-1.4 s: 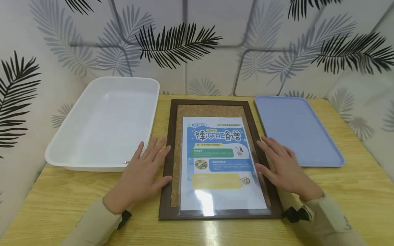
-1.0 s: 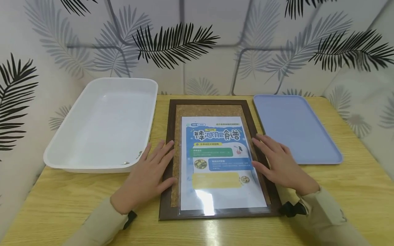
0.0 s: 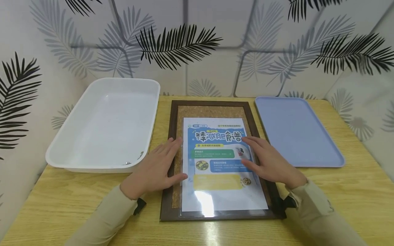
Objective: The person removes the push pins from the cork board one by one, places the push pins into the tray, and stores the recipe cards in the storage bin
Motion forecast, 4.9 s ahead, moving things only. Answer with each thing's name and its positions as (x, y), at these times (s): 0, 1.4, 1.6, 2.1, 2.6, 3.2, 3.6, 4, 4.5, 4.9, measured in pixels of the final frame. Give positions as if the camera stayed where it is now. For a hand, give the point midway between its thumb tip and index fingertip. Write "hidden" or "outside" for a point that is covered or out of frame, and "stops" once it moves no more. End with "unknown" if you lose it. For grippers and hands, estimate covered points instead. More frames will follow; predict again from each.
left hand: (186, 154) (190, 147) (190, 146) (193, 147) (191, 150) stops
right hand: (239, 148) (223, 141) (219, 140) (209, 136) (201, 132) (193, 125) stops

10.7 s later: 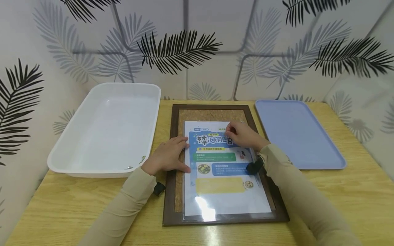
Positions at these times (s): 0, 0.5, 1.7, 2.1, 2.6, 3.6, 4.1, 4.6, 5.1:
small teal push pin: (227, 132) (241, 133) (227, 136) (236, 134) (258, 132) (274, 137) hidden hidden hidden
right hand: (225, 133) (237, 134) (225, 136) (233, 135) (255, 132) (270, 137) (265, 136) (251, 142) (248, 144)

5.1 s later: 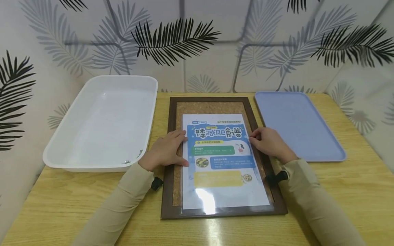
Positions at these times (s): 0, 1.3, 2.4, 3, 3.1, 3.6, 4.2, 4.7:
laminated recipe card: (219, 159) (219, 159) (220, 157) (221, 155) (221, 150) (220, 144) (220, 143) (215, 136)
left hand: (190, 148) (188, 148) (189, 146) (189, 146) (189, 144) (186, 131) (187, 137) (182, 131)
right hand: (247, 137) (246, 137) (246, 139) (245, 135) (245, 132) (246, 126) (246, 130) (244, 127)

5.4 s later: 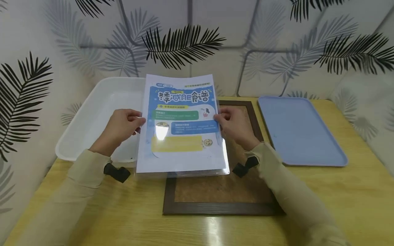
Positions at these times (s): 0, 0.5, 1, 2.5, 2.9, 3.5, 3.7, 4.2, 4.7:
laminated recipe card: (181, 123) (133, 115) (112, 115) (116, 122) (118, 123) stops
left hand: (149, 118) (106, 112) (84, 110) (92, 109) (93, 109) (99, 113) (104, 116) (114, 121) (126, 123)
right hand: (214, 116) (171, 110) (150, 113) (152, 115) (154, 112) (157, 116) (159, 115) (171, 119) (181, 130)

